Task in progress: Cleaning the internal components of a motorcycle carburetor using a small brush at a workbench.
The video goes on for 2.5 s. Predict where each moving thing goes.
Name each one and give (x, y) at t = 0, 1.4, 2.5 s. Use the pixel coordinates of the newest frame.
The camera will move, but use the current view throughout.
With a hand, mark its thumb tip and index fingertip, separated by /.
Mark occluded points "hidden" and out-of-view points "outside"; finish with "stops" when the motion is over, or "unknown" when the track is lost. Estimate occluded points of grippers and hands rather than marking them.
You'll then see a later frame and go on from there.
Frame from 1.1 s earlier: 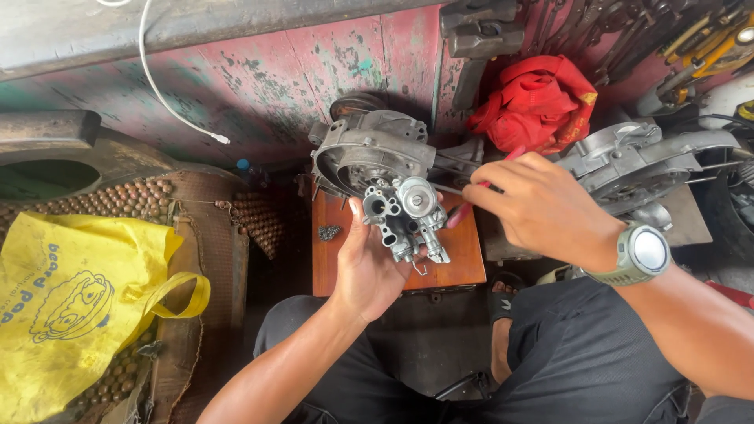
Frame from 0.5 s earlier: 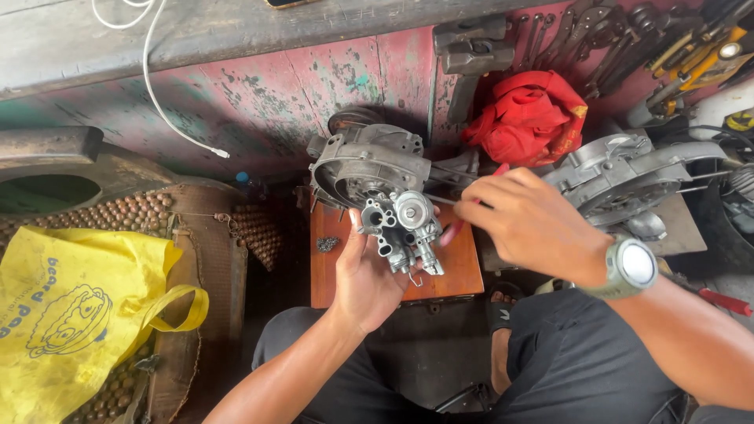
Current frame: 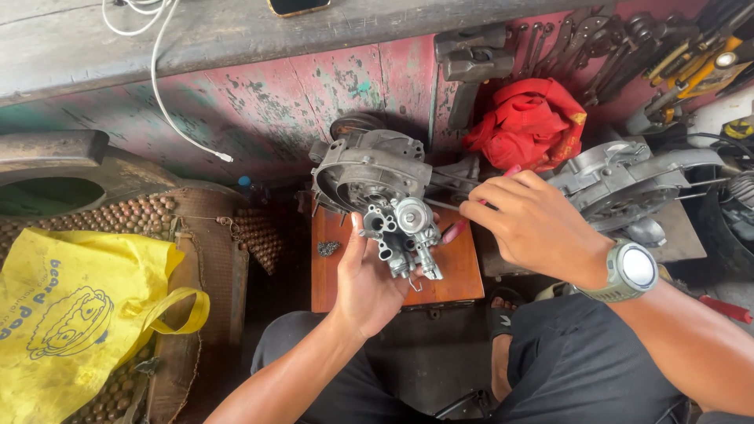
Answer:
left hand: (354, 209)/(417, 207) (347, 239)/(422, 210) (358, 246)/(431, 218)
right hand: (487, 208)/(470, 212) (480, 220)/(462, 224) (486, 228)/(462, 220)

